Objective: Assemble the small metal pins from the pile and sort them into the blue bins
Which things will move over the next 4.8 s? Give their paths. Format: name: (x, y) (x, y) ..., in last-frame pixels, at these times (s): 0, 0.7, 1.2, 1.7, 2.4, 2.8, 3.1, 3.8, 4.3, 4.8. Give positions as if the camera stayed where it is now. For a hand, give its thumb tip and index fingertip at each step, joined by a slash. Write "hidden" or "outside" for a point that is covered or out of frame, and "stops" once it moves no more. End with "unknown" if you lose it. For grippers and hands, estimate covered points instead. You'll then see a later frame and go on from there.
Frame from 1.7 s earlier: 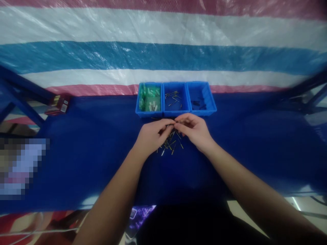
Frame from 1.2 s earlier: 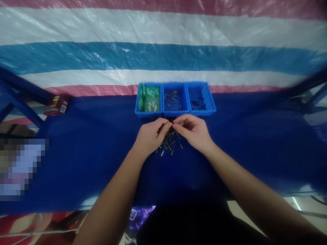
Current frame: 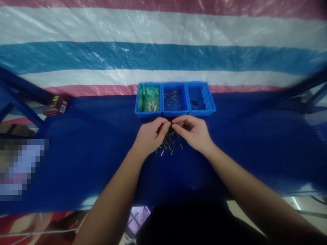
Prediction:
right hand: (172, 126)/(173, 122) (173, 125)/(173, 123) (173, 125)/(172, 124) (173, 125)/(173, 125) (175, 124)/(176, 131) (174, 127)/(173, 123) (174, 125)/(174, 129) (176, 125)/(174, 126) stops

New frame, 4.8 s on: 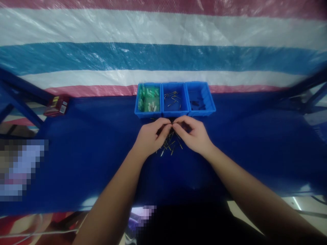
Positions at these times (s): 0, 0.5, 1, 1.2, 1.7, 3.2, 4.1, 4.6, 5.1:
right hand: (174, 126)/(173, 126) (175, 126)/(174, 120) (174, 126)/(175, 123) (174, 125)/(173, 123) (173, 126)/(173, 126) (173, 126)/(173, 127) (174, 124)/(174, 129) (175, 122)/(176, 129) (197, 107)/(197, 104)

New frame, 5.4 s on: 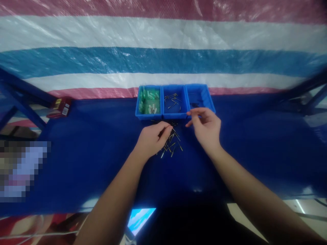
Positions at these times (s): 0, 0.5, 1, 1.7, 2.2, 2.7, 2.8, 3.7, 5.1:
small dark metal pin: hidden (180, 123) (173, 127) stops
right hand: (192, 114)/(191, 112) (184, 125)/(179, 119) (176, 129)/(178, 126) (175, 128)/(174, 124) stops

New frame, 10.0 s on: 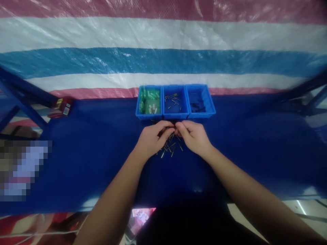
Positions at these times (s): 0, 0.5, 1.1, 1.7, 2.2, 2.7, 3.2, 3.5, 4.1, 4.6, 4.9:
small dark metal pin: (175, 127) (196, 111) hidden hidden hidden hidden hidden hidden hidden hidden hidden
right hand: (177, 124)/(177, 135) (201, 105)/(192, 117) (180, 127)/(175, 120) (179, 124)/(177, 124) (177, 125)/(176, 122) (178, 132)/(174, 129) (180, 131)/(178, 129) stops

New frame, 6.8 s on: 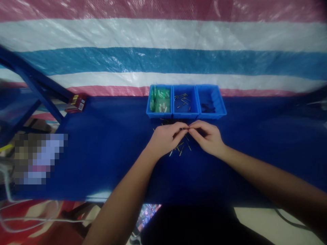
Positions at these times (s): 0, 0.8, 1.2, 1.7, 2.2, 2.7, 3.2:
left hand: (186, 132)/(188, 128) (186, 131)/(186, 128) (187, 131)/(186, 132) (188, 132)/(188, 130) (189, 132)/(187, 132) (187, 131)/(186, 129) (187, 131)/(183, 135)
right hand: (190, 131)/(189, 131) (191, 130)/(189, 134) (189, 132)/(187, 131) (191, 130)/(191, 137) (191, 133)/(191, 139) (189, 134)/(188, 131) (189, 133)/(187, 132)

